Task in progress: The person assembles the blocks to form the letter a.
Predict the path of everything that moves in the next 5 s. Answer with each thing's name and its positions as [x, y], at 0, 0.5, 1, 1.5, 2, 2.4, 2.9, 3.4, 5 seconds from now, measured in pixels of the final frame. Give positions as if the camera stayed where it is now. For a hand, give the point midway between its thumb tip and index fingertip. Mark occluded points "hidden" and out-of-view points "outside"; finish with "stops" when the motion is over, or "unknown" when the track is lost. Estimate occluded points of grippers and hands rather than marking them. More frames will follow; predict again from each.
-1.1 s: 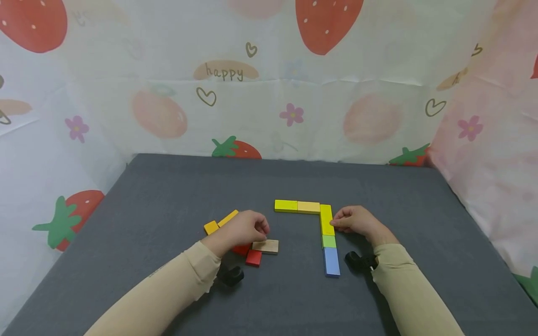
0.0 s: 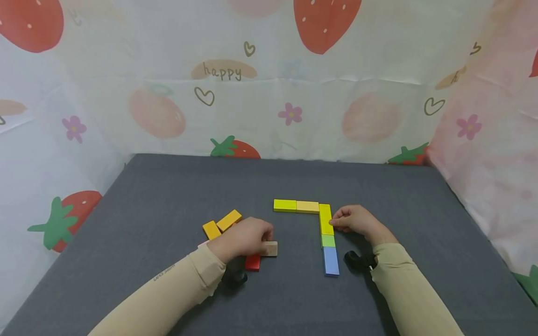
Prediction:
plain wooden block: [267, 248] [279, 235] [297, 235] [304, 236] [310, 235] stops
left hand: [265, 241] [277, 230] [295, 228] [302, 228] [306, 227] [304, 227] [304, 228] [290, 219] [230, 217]

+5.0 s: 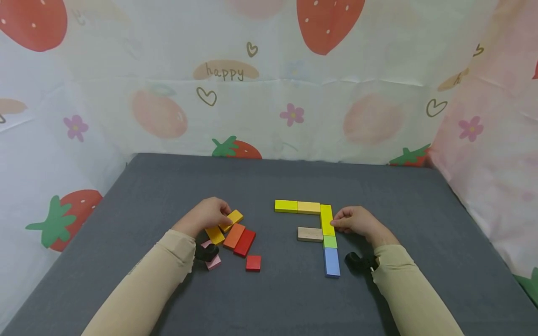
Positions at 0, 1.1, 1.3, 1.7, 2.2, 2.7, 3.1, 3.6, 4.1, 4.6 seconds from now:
golden yellow block: [232, 219] [240, 212] [245, 210] [268, 220] [282, 232] stops
left hand: [231, 217] [240, 208] [245, 207] [267, 215] [280, 226] [282, 225] [281, 226] [280, 229] [281, 229] [274, 223]

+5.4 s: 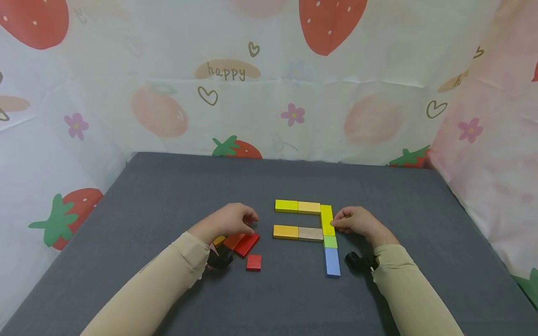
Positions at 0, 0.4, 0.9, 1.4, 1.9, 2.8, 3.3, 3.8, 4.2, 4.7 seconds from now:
small red square block: [254, 262] [254, 262] [254, 262] [242, 268] [236, 264] stops
long red block: [247, 244] [247, 244] [247, 244] [247, 244] [247, 244] [255, 240] [261, 241] [265, 242] stops
left hand: [255, 224] [253, 234] [261, 242] [256, 246] [249, 237] [255, 236] [260, 238] [264, 239] [260, 236] [244, 228]

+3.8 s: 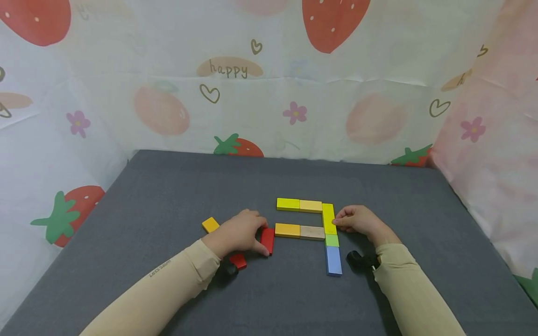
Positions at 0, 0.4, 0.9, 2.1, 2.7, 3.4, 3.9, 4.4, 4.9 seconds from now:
orange block: [236, 236] [236, 236] [236, 236] [240, 234] [243, 237] [244, 237] [245, 231] [249, 229] [262, 244]
left hand: [265, 238] [262, 234] [246, 227] [240, 232] [244, 232] [246, 230] [247, 225] [250, 223] [258, 233]

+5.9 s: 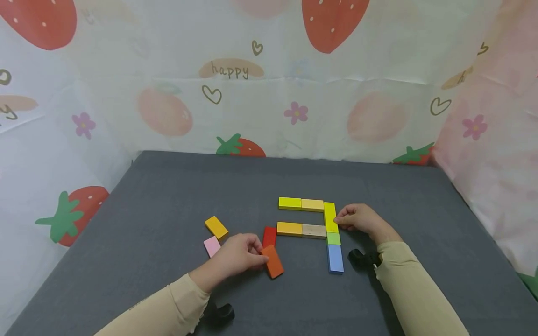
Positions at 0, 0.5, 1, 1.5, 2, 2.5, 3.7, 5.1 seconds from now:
orange block: [272, 261] [273, 265] [274, 267] [273, 267] [276, 267] stops
left hand: [263, 251] [260, 257] [260, 257] [262, 256] [265, 258] [265, 257] [217, 218] [220, 217]

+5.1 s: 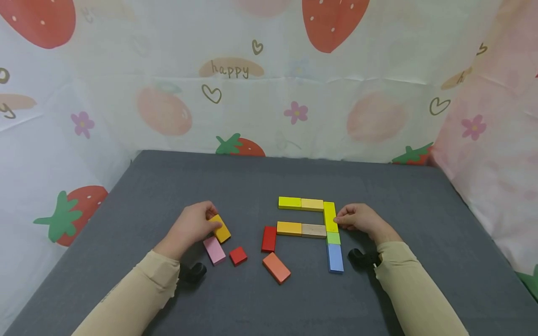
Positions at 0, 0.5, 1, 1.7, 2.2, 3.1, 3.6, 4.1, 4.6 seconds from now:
golden yellow block: [219, 229] [238, 229] [263, 235] [283, 241] [304, 254] [308, 272] [307, 278] stops
left hand: [220, 216] [234, 218] [255, 225] [275, 232] [294, 246] [299, 262] [299, 268] [297, 269] [299, 273]

